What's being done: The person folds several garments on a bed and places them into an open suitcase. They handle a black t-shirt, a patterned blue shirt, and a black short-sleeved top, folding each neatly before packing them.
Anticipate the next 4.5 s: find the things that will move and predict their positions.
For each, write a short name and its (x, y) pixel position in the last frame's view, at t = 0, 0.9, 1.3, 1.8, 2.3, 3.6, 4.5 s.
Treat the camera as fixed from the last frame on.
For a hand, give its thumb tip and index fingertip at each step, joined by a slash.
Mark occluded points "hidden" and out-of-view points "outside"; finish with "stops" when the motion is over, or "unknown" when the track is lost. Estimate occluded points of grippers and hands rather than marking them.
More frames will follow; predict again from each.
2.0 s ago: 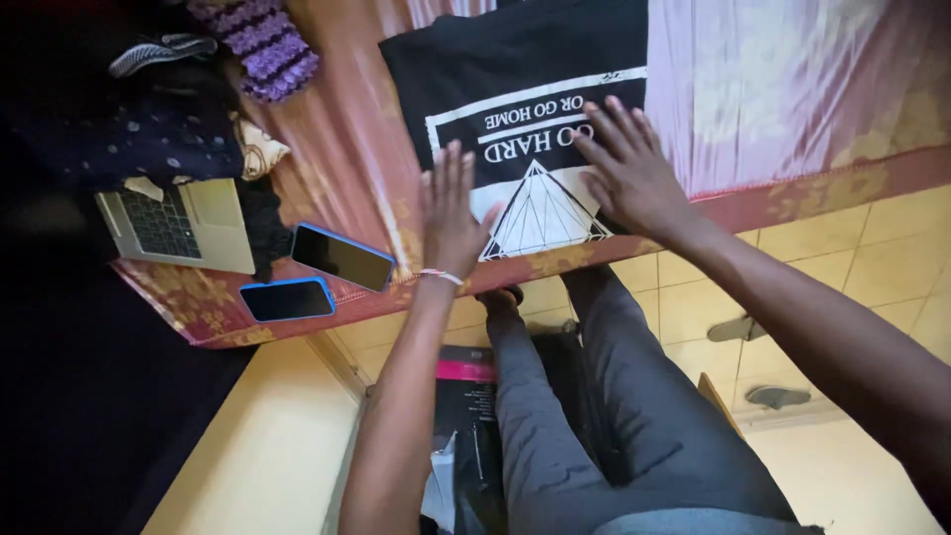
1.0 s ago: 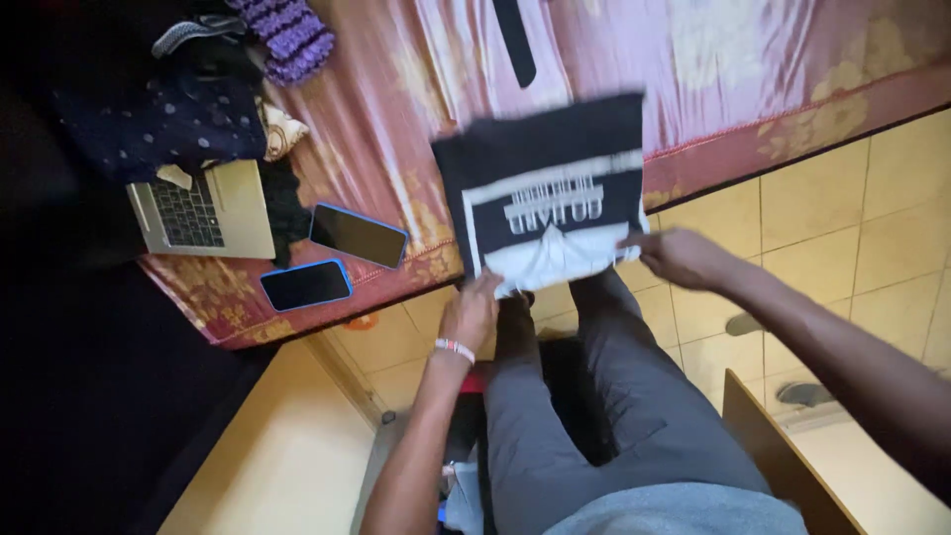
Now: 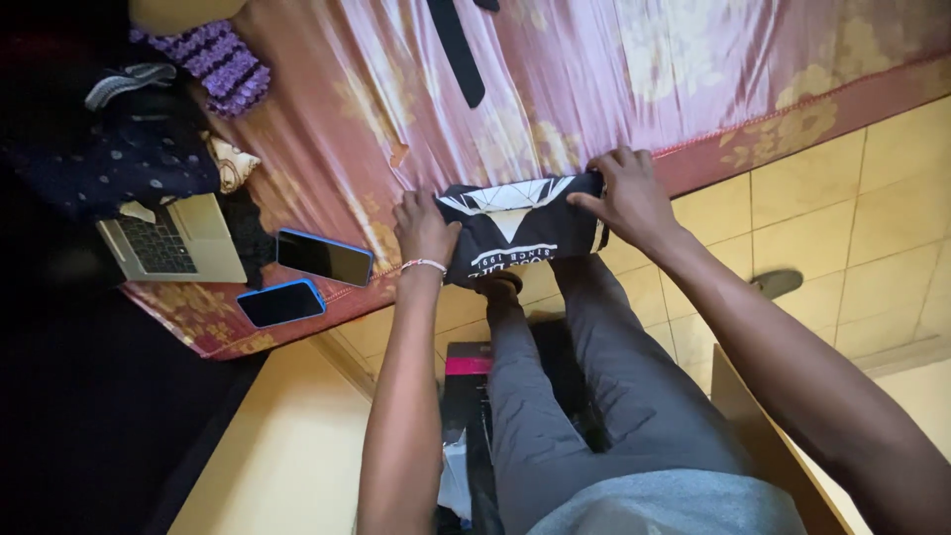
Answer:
black t-shirt with white print: (520, 227) (516, 161) (497, 185) (558, 277) (714, 500) outside outside
left hand: (458, 224)/(426, 188) (444, 247)/(452, 232) (429, 200)/(418, 204) (486, 295)/(451, 272) (598, 485)/(581, 464) outside outside
right hand: (574, 198)/(593, 163) (623, 207)/(614, 172) (567, 158)/(582, 145) (639, 232)/(641, 212) outside/(889, 483) outside unknown

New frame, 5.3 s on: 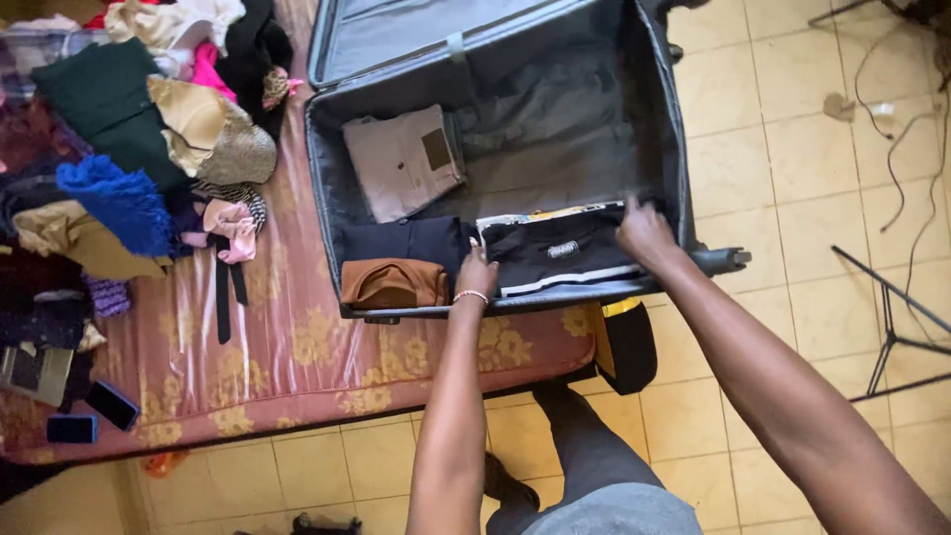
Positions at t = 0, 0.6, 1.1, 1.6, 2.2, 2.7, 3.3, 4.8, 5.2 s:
black t-shirt with white print: (559, 250) (379, 231) stops
navy blue patterned strappy top: (42, 320) (42, 320) (42, 320) (42, 320) (42, 320) (42, 320) outside (54, 428) (32, 391)
left hand: (490, 263)/(479, 257) (476, 401)/(476, 394) (329, 498)/(326, 488) (194, 518)/(193, 513) outside (68, 327)/(77, 325) (49, 276)/(51, 281) (74, 387)/(78, 374) (22, 365)/(20, 350)
right hand: (624, 228)/(636, 198) (521, 297)/(516, 287) (257, 483)/(256, 474) (101, 443)/(108, 440) (61, 350)/(69, 342) (34, 315)/(51, 307) (46, 299)/(65, 297) (88, 406)/(95, 392) (137, 383)/(151, 367)

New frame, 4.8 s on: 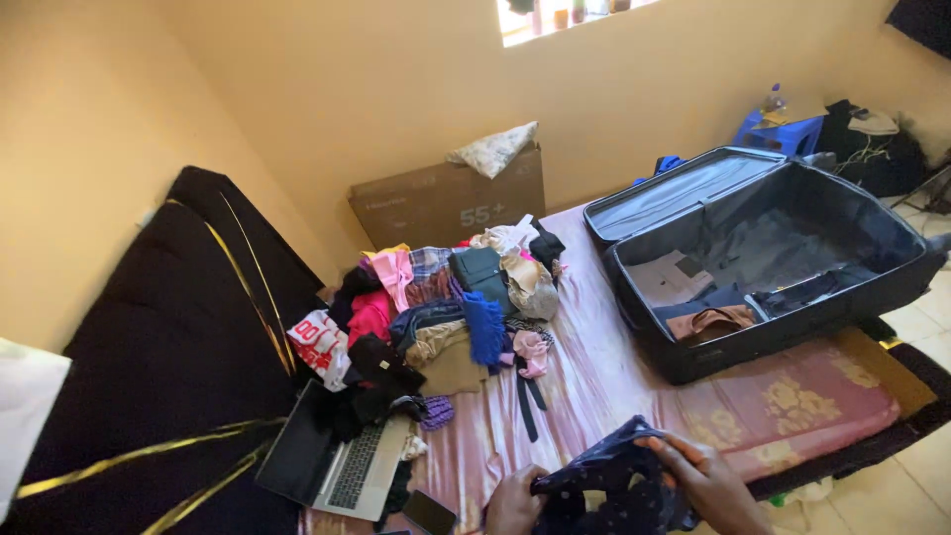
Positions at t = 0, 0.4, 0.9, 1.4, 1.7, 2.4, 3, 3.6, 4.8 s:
navy blue patterned strappy top: (617, 487) (556, 470) (555, 495) (553, 505) (544, 489) (540, 499) (539, 419) (555, 377) (512, 480)
left hand: (546, 491)/(545, 477) (480, 475)/(470, 461) (444, 484)/(431, 485) (446, 488)/(453, 490) (434, 476)/(443, 476) (434, 475)/(442, 476) (462, 325)/(469, 334) (487, 458)/(484, 460) (443, 444)/(433, 450)
right hand: (656, 450)/(639, 446) (658, 447)/(649, 439) (659, 442)/(637, 438) (634, 442)/(618, 427) (633, 443)/(619, 436) (632, 445)/(620, 442) (615, 314)/(611, 320) (637, 426)/(641, 423) (550, 395)/(563, 402)

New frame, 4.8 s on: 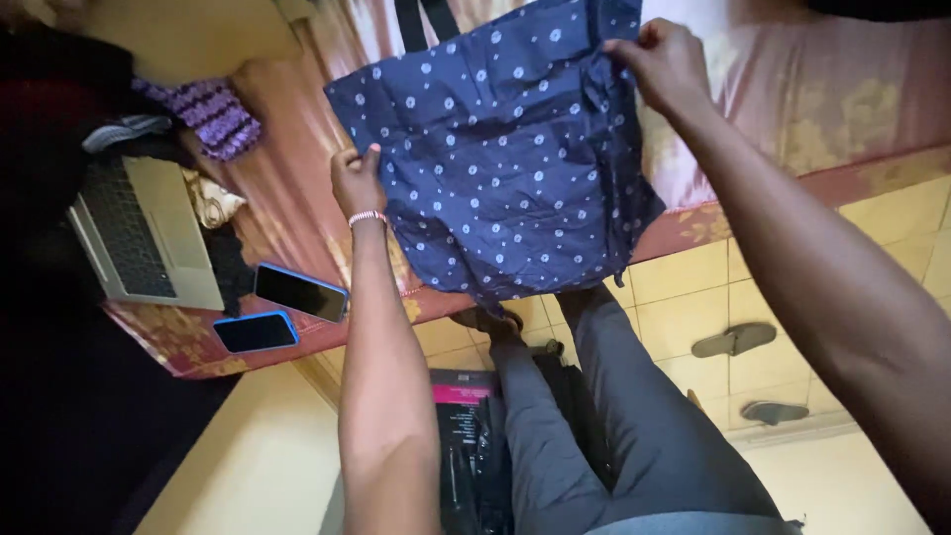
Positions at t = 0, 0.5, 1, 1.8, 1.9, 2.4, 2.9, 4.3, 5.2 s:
navy blue patterned strappy top: (498, 156) (503, 149) (650, 117) (554, 121) (553, 117) (610, 87) (587, 162) (569, 196) (581, 177)
left hand: (372, 142)/(355, 153) (363, 93)/(363, 89) (747, 322)/(734, 294) (496, 275)/(494, 272) (507, 268)/(504, 268) (423, 230)/(418, 210) (368, 361)/(179, 415) (404, 159)/(398, 158) (436, 110)/(429, 136)

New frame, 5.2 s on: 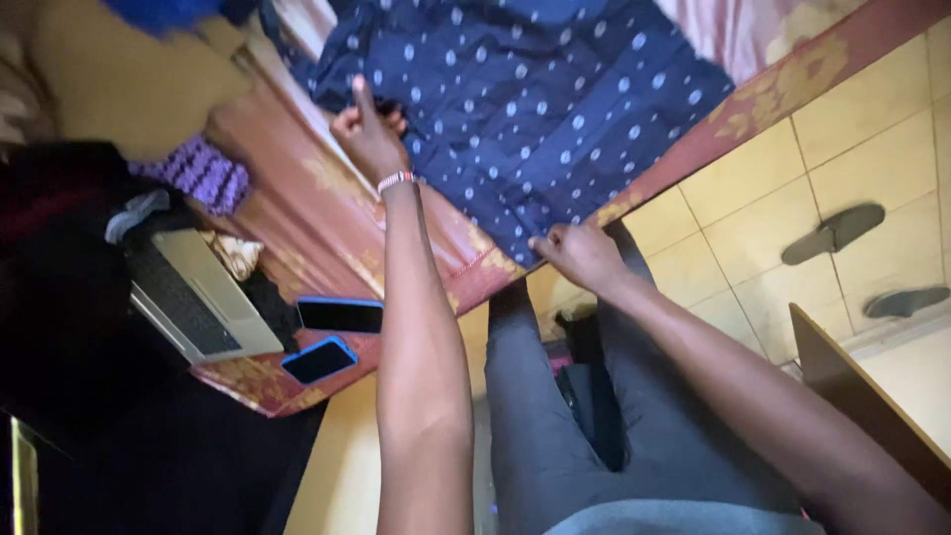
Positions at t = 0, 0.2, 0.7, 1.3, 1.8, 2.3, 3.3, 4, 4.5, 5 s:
navy blue patterned strappy top: (528, 104) (510, 88) (513, 76) (493, 85) (466, 106) (466, 106) (489, 144) (525, 199) (502, 197) (515, 175)
left hand: (354, 84)/(361, 112) (366, 81)/(369, 112) outside outside/(439, 4) (371, 104)/(351, 92) (381, 98)/(318, 78) (524, 301)/(529, 259) (454, 244)/(445, 236) (495, 252)/(452, 233) (502, 264)/(494, 226)
right hand: (533, 240)/(556, 247) (584, 182)/(592, 185) (620, 69)/(645, 27) (621, 144)/(601, 93) (481, 57)/outside unknown

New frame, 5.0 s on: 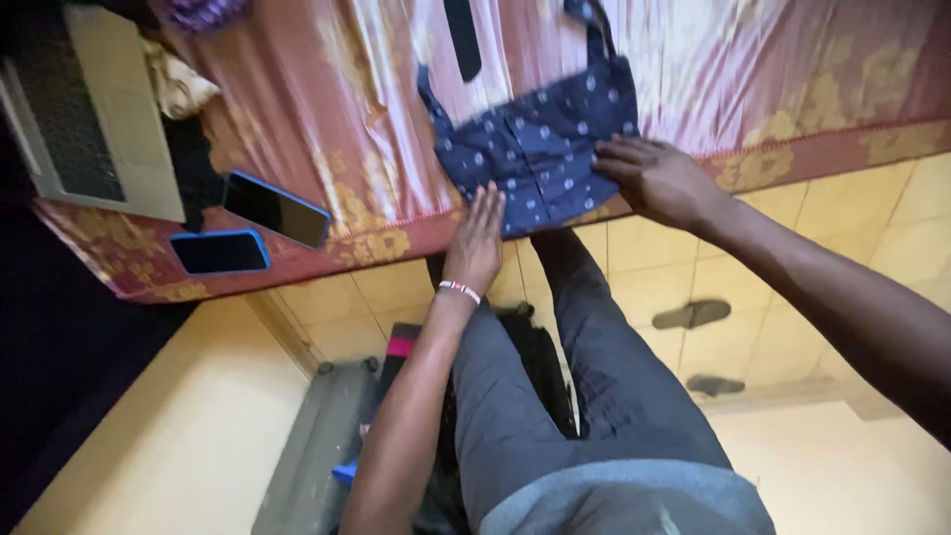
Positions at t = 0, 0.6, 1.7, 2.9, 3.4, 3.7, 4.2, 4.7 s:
navy blue patterned strappy top: (541, 152) (548, 192) (547, 204) (532, 229) (695, 298) (886, 351) outside outside
left hand: (490, 234)/(497, 195) (461, 197)/(453, 198) (500, 209)/(496, 189) (464, 228)/(462, 205) (681, 266)/(670, 237) outside outside outside
right hand: (620, 189)/(599, 168) (618, 152)/(624, 138) (595, 190)/(598, 175) (605, 217)/(608, 202) (759, 297)/(749, 281) (881, 343)/(874, 315) outside outside

